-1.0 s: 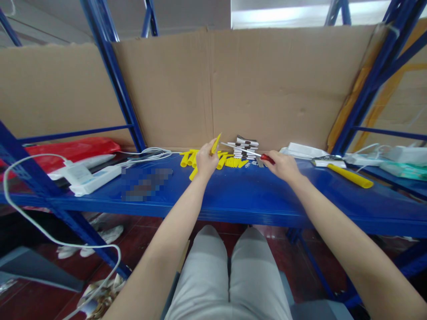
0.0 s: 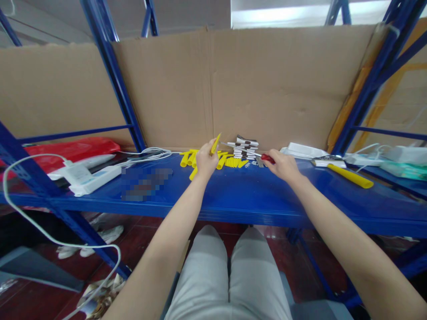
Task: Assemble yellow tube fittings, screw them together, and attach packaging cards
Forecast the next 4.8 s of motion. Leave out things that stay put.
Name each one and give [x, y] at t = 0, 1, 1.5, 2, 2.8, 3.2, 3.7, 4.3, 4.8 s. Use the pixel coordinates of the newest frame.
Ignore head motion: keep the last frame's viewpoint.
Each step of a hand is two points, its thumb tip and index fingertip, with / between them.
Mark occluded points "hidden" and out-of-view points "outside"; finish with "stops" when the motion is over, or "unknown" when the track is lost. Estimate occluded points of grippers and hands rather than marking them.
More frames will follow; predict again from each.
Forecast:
red-handled screwdriver: [257, 155] [257, 156] [252, 162] stops
left hand: [214, 146]/[217, 139] [215, 148]/[219, 137] [215, 155]/[220, 141] stops
right hand: [262, 158]/[262, 157] [260, 160]/[262, 158] [252, 168]/[260, 168] [252, 169]/[255, 169] [252, 171]/[259, 167] stops

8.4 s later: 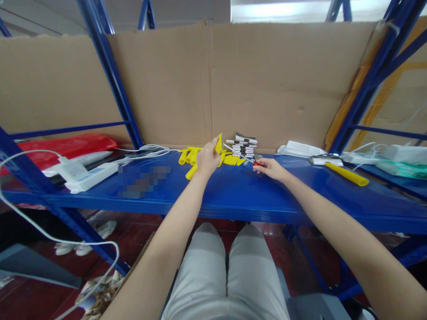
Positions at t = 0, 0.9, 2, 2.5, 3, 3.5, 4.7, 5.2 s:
yellow T-shaped tube handle: [206, 158] [206, 158] [206, 159] [206, 158] [208, 160] [209, 162] [208, 169] [210, 173]
red-handled screwdriver: [249, 160] [249, 159] [249, 161] [250, 160] [253, 159] [261, 165] [263, 168] [266, 167]
left hand: [213, 152]/[219, 136] [213, 152]/[220, 137] [214, 151]/[220, 137] [214, 152]/[220, 138] [216, 153]/[223, 140] [219, 154]/[225, 140] [223, 167]/[231, 158] [227, 168]/[231, 164]
right hand: [252, 168]/[253, 168] [252, 166]/[252, 166] [251, 168]/[257, 166] [252, 167]/[254, 168] [256, 165]/[259, 166] [266, 169]/[267, 171] [267, 171]/[267, 171] [253, 163]/[251, 164]

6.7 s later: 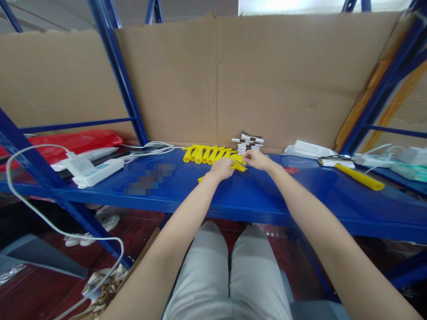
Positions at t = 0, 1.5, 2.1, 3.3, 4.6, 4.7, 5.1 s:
yellow T-shaped tube handle: [221, 171] [220, 169] [224, 169] [223, 169] [222, 168] [222, 167] [227, 157]
left hand: [233, 168]/[235, 165] [232, 167]/[233, 163] [233, 171]/[242, 162] [229, 167]/[239, 159] [229, 167]/[240, 158] [229, 165]/[240, 156] [234, 152]/[236, 136]
right hand: [245, 160]/[242, 161] [243, 160]/[236, 158] [242, 163]/[242, 159] [263, 160]/[259, 160] stops

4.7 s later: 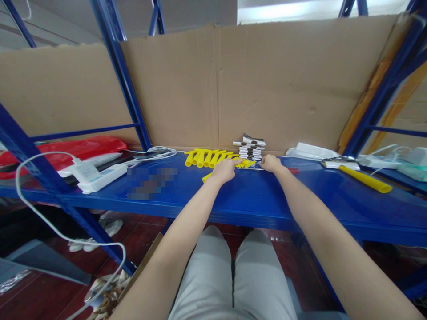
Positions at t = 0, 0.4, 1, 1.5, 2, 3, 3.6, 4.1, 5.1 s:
yellow T-shaped tube handle: [223, 171] [228, 161] [233, 177] [233, 179] stops
left hand: [231, 168]/[242, 159] [235, 155]/[237, 139] [241, 171]/[241, 160] [242, 172]/[245, 162] [242, 172]/[246, 163] [241, 173]/[244, 167] stops
right hand: [262, 164]/[260, 165] [261, 163]/[258, 164] [247, 153]/[246, 154] [241, 161]/[243, 162] [241, 162]/[243, 162] [242, 164]/[241, 166] [240, 165]/[239, 167] [242, 162]/[242, 164] [243, 166]/[244, 164]

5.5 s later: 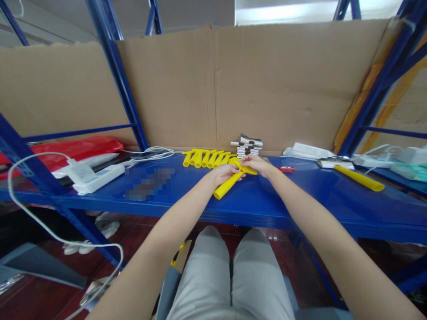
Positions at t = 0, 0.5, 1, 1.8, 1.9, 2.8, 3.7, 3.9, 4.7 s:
yellow T-shaped tube handle: [232, 180] [231, 180] [230, 179] [229, 180] [229, 180] [228, 179] [224, 177] [219, 175] [206, 161]
red-handled screwdriver: [277, 169] [277, 169] [275, 166] [271, 161] [270, 157] [267, 156] [264, 151] [263, 150] [250, 162]
left hand: [240, 173]/[243, 166] [241, 173]/[242, 164] [237, 171]/[239, 161] [236, 171]/[240, 163] [235, 171]/[239, 163] [233, 171]/[235, 163] [232, 168]/[228, 158] [227, 164]/[224, 153] [214, 153]/[218, 141]
right hand: [240, 165]/[241, 162] [251, 161]/[251, 158] unknown

